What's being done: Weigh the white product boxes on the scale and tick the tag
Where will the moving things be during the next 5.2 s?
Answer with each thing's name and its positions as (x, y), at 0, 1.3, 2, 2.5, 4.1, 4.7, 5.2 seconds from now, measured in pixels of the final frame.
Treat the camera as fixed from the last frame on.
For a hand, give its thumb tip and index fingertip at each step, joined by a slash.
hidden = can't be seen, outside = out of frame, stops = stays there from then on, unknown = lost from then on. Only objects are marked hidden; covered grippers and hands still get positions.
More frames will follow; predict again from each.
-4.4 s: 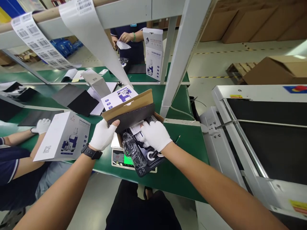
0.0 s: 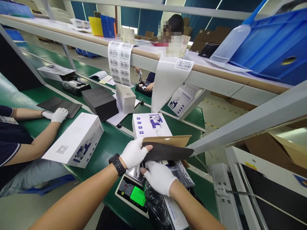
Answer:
white product box: (154, 135) (158, 136) (160, 150) (159, 159) (160, 170) hidden hidden
black plastic tray of bagged parts: (168, 198) (169, 192) (167, 188) hidden hidden hidden hidden
left hand: (151, 145)/(151, 137) (151, 145)/(148, 137) (158, 172)/(153, 163) (153, 200)/(158, 191) (143, 130)/(143, 136) unknown
right hand: (142, 167)/(144, 167) (202, 206)/(201, 205) (184, 200)/(170, 194) (182, 185)/(171, 185) unknown

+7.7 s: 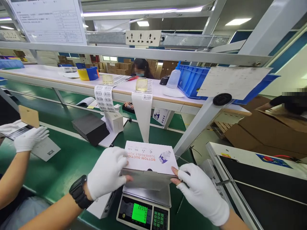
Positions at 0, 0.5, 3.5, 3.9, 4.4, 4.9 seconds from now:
white product box: (149, 166) (152, 161) outside stops
white product box: (102, 201) (102, 201) (106, 175) (132, 171) (157, 171) (157, 171)
white product box: (38, 142) (38, 142) (38, 142) (38, 142) (38, 142) (102, 173)
green pencil: (181, 204) (181, 204) (181, 204) (181, 189) (203, 212) (219, 208)
left hand: (131, 174)/(132, 159) (143, 177)/(149, 147) (112, 164)/(100, 150) (144, 171)/(142, 147) (128, 149)/(121, 141) (105, 168)/(92, 157)
right hand: (176, 174)/(174, 171) (152, 172)/(147, 166) (196, 204)/(197, 210) (178, 194)/(179, 194) (198, 210)/(199, 206) (201, 188)/(203, 192)

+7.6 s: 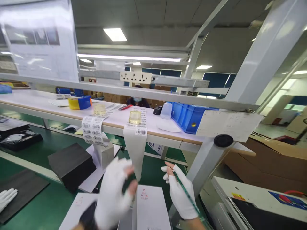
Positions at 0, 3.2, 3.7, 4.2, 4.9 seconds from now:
white product box: (151, 210) outside hidden hidden outside
white product box: (79, 212) hidden outside outside outside
green pencil: (186, 192) hidden hidden hidden outside
right hand: (167, 167)/(163, 164) outside unknown

